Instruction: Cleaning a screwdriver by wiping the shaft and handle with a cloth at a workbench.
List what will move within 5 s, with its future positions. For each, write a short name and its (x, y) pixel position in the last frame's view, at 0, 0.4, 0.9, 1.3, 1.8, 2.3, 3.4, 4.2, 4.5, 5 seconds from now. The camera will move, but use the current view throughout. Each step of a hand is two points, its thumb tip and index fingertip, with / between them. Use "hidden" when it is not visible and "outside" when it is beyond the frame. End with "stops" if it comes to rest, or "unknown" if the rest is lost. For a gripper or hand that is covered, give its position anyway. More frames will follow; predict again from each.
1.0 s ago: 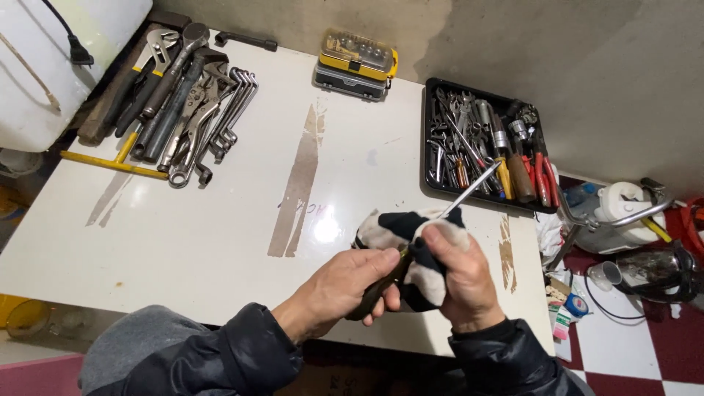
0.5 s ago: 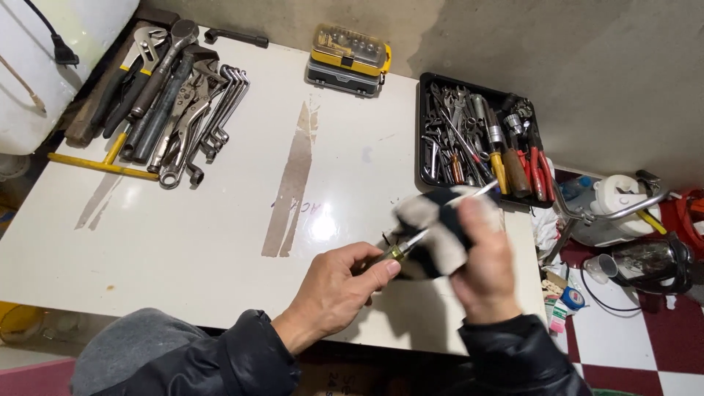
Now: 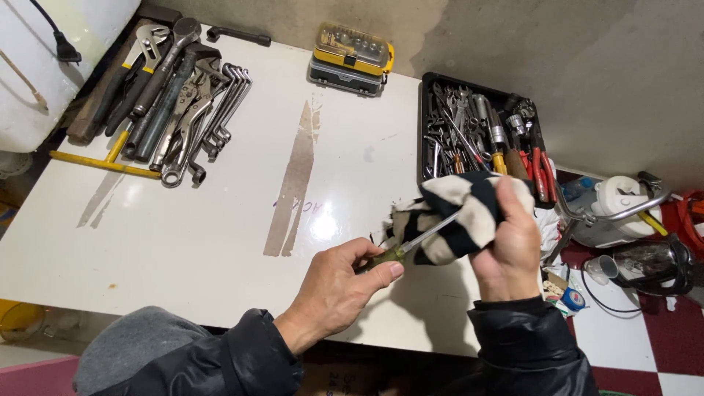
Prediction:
screwdriver with dark green handle: (414, 243) (409, 254) (395, 242) (391, 246) (390, 236) (359, 216) (166, 88) (164, 89) (167, 93) (167, 95)
black and white striped cloth: (456, 218) (450, 224) (417, 249) (448, 219) (416, 249) (435, 224) (396, 241) stops
left hand: (399, 266)/(390, 275) (404, 271)/(396, 280) (390, 244)/(390, 271) (389, 258)/(380, 261) (390, 242)/(389, 263) (362, 222)/(354, 243) (172, 118)/(156, 118) (173, 116)/(153, 107) (175, 117)/(156, 115) (170, 118)/(153, 117)
right hand: (505, 176)/(488, 177) (491, 191)/(476, 190) (421, 221)/(416, 234) (476, 185)/(445, 183) (423, 212)/(420, 225) (449, 196)/(447, 227) (348, 265)/(370, 236) stops

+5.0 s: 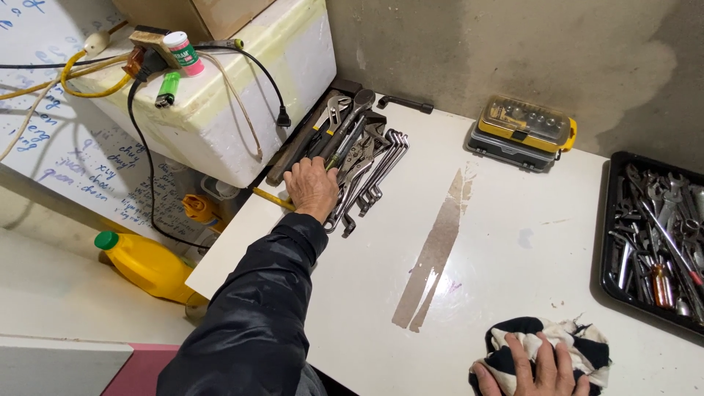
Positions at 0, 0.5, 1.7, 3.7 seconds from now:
screwdriver with dark green handle: (338, 154) (335, 155) (330, 151) (396, 206)
left hand: (334, 171)/(322, 170) (329, 176)/(316, 170) (331, 162)/(317, 164) outside
right hand: (475, 363)/(511, 335) (476, 363)/(511, 335) (482, 361)/(511, 338) outside

